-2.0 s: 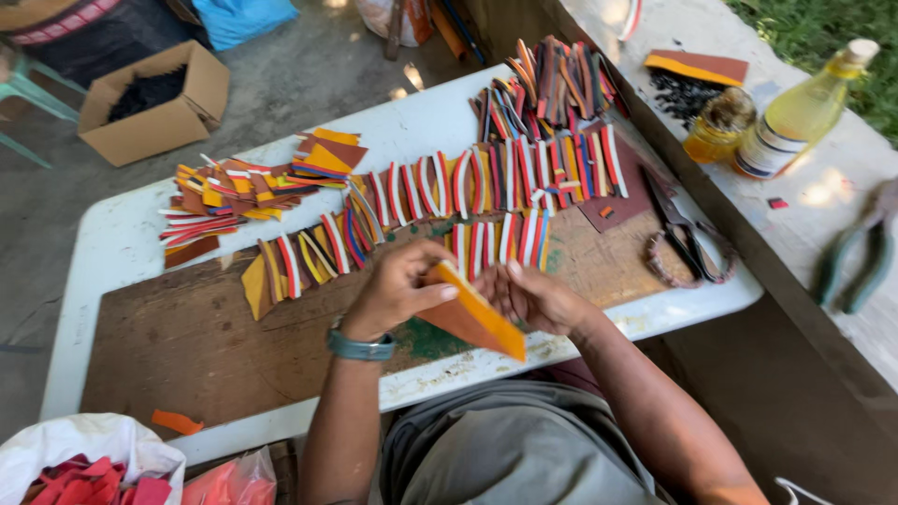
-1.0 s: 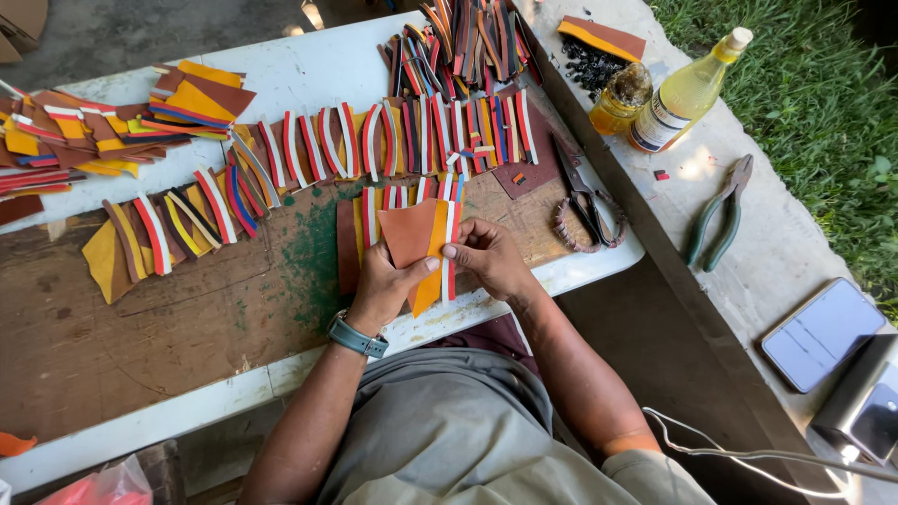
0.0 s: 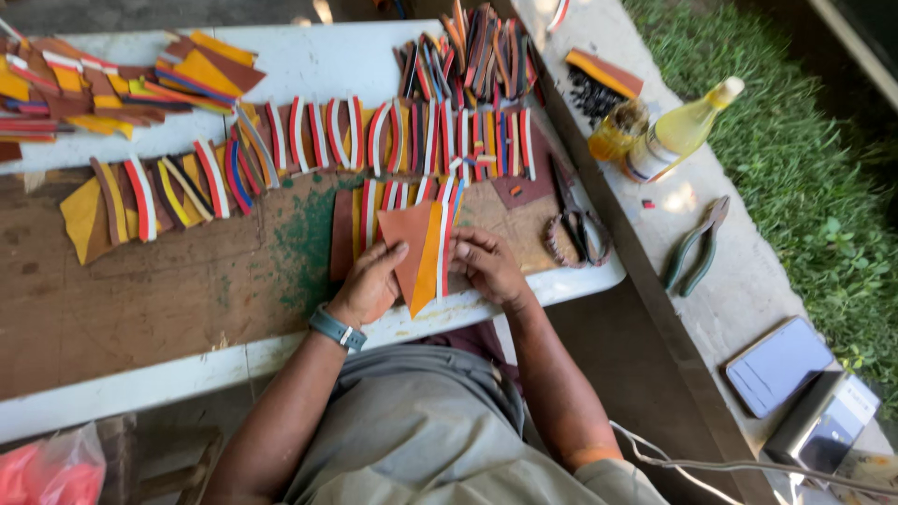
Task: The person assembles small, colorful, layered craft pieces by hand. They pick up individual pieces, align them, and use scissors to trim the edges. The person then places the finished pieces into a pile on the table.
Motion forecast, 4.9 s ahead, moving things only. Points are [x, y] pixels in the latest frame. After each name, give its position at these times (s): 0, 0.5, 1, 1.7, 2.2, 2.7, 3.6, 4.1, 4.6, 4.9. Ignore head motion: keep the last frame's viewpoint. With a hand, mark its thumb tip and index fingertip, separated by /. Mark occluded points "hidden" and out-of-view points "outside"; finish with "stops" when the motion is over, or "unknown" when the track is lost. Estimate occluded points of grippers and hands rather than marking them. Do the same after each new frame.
red and white strip: [445, 250] [440, 246] [438, 248] [435, 250] [437, 250] [438, 251] [613, 157] [448, 240] stops
left hand: [400, 245]/[420, 233] [394, 238]/[413, 222] [354, 225]/[408, 217] [347, 228]/[404, 218] [350, 230]/[405, 219] [363, 236]/[399, 221] [424, 289]/[426, 267] [431, 281]/[432, 255] stops
right hand: [462, 246]/[447, 232] [465, 246]/[445, 232] [477, 234]/[444, 223] [487, 230]/[446, 223] [489, 230]/[447, 223] [487, 231]/[446, 225] [571, 183]/[572, 184] [457, 275]/[452, 266] stops

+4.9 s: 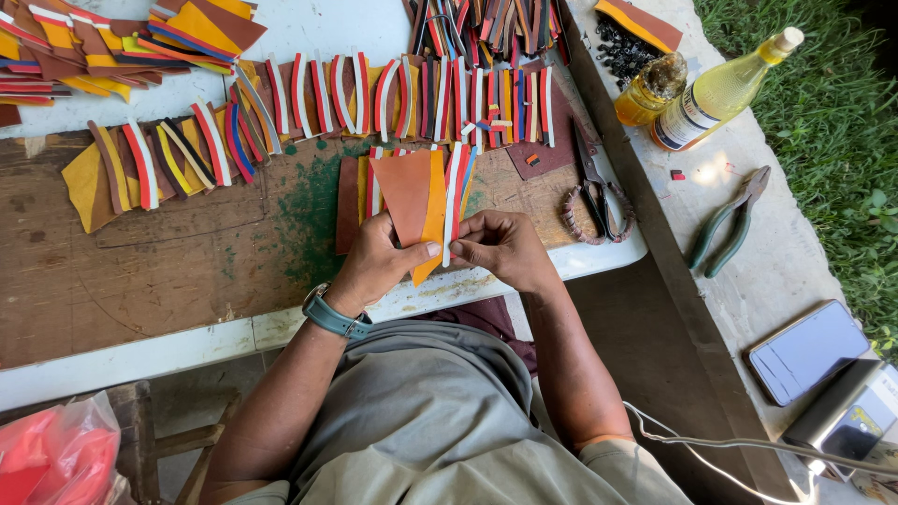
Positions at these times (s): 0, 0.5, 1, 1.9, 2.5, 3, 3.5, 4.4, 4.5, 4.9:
brown and yellow leather piece: [413, 206] [408, 207] [425, 237] [406, 197] [404, 201] [414, 270] [415, 234] [426, 229] [415, 231] [392, 206]
red and white strip: [452, 208] [449, 210] [462, 240] [447, 197] [445, 202] [464, 263] [460, 213] [464, 221] [472, 247] [442, 205]
left hand: [438, 248]/[430, 222] [432, 254]/[433, 226] [437, 281]/[439, 247] [433, 251]/[433, 210] [431, 254]/[423, 209] [427, 246]/[422, 232] [426, 234]/[419, 212] [415, 210]/[424, 183] [395, 199]/[412, 189] [383, 181]/[387, 148]
right hand: [457, 246]/[456, 240] [453, 245]/[451, 210] [477, 208]/[453, 202] [457, 246]/[450, 228] [450, 251]/[449, 232] [450, 247]/[458, 240] [458, 239]/[466, 228] [452, 208]/[457, 197] [484, 216]/[482, 207] [453, 241]/[453, 171]

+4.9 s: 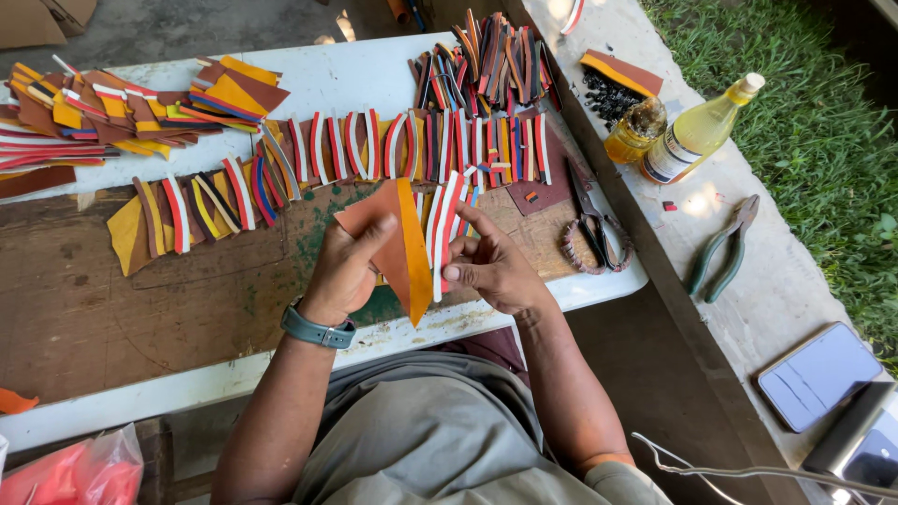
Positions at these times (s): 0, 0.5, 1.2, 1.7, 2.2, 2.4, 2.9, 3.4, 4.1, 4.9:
brown and yellow leather piece: [396, 241] [393, 236] [395, 238] [398, 222] [396, 216] [397, 219] [404, 224] [405, 252] [412, 252] [412, 276]
red and white strip: [442, 238] [446, 223] [440, 231] [436, 217] [438, 210] [434, 212] [437, 224] [438, 251] [449, 254] [446, 272]
left hand: [387, 219]/[390, 190] [428, 276]/[423, 239] [430, 279]/[423, 252] [421, 241]/[406, 191] [418, 234]/[404, 192] [419, 234]/[407, 193] [423, 240]/[414, 215] [419, 249]/[418, 212] [430, 253]/[415, 214] [423, 259]/[418, 217]
right hand: [454, 272]/[452, 207] [449, 277]/[452, 218] [447, 277]/[454, 227] [436, 253]/[439, 221] [443, 238]/[443, 227] [440, 238]/[440, 229] [435, 243]/[444, 246] [444, 253]/[444, 241] [451, 252]/[453, 242] [444, 261]/[450, 261]

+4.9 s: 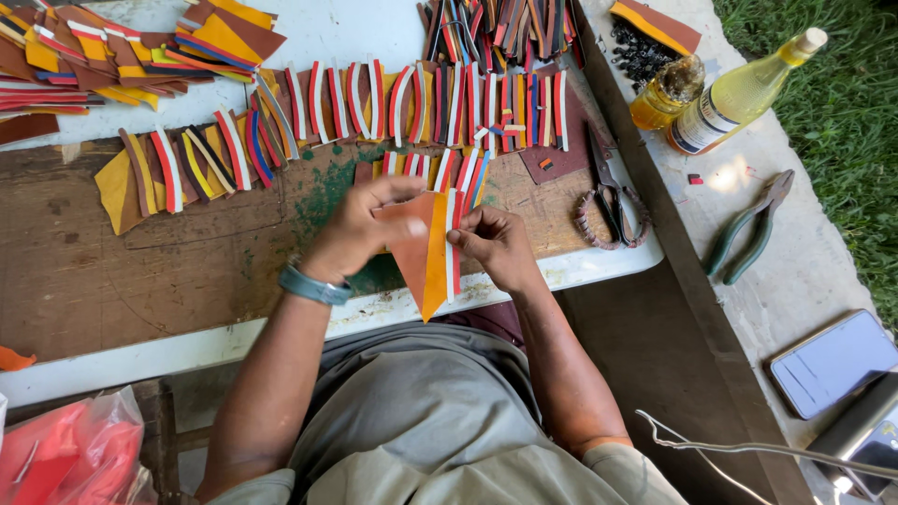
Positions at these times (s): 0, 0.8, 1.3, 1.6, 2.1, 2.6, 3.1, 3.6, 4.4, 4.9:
brown and yellow leather piece: [418, 248] [423, 257] [427, 252] [426, 254] [424, 256] [419, 277] [416, 273] [416, 280] [406, 199] [396, 160]
red and white strip: [453, 245] [449, 245] [455, 243] [454, 245] [451, 247] [446, 273] [445, 269] [441, 274] [437, 185] [415, 132]
left hand: [429, 231]/[425, 186] [433, 245]/[426, 234] [434, 230]/[433, 204] [432, 229]/[433, 196] [431, 232]/[432, 198] [437, 250]/[431, 243] [433, 225]/[435, 226] [436, 227]/[435, 227] [435, 212]/[445, 184] [444, 180]/[439, 152]
right hand: [452, 233]/[458, 234] [452, 241]/[453, 227] [456, 230]/[452, 222] [454, 230]/[453, 223] [451, 234]/[451, 231] [452, 235]/[447, 220] [454, 230]/[455, 219] [450, 233]/[453, 228] [611, 205]/[632, 181] [610, 223]/[630, 211]

